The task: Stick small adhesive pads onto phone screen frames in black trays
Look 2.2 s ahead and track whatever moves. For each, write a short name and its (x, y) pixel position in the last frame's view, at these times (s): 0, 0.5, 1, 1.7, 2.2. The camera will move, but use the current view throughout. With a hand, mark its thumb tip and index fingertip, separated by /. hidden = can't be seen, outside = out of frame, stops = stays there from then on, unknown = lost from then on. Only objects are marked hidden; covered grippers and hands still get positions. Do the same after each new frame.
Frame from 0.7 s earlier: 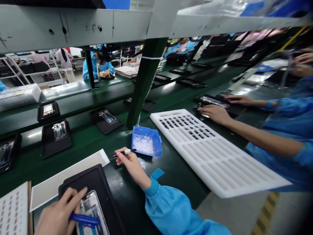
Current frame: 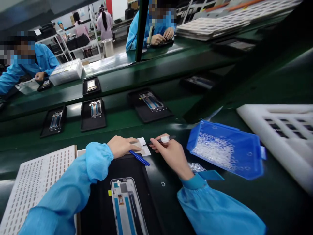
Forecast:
black tweezers with white tape: (162, 140) (159, 145) (162, 174) (146, 178) (146, 178)
blue pen-like tool: (139, 157) (139, 157) (124, 137) (126, 164) (130, 168)
small adhesive pad: hidden hidden (135, 176) (126, 181) (127, 180)
left hand: (130, 150)/(141, 151) (131, 150)/(140, 155) (124, 144)/(126, 143) (122, 175)/(123, 177) (124, 176)/(124, 177)
right hand: (149, 139)/(154, 142) (149, 143)/(154, 146) (150, 166)/(155, 174) (133, 174)/(138, 181) (133, 175)/(138, 181)

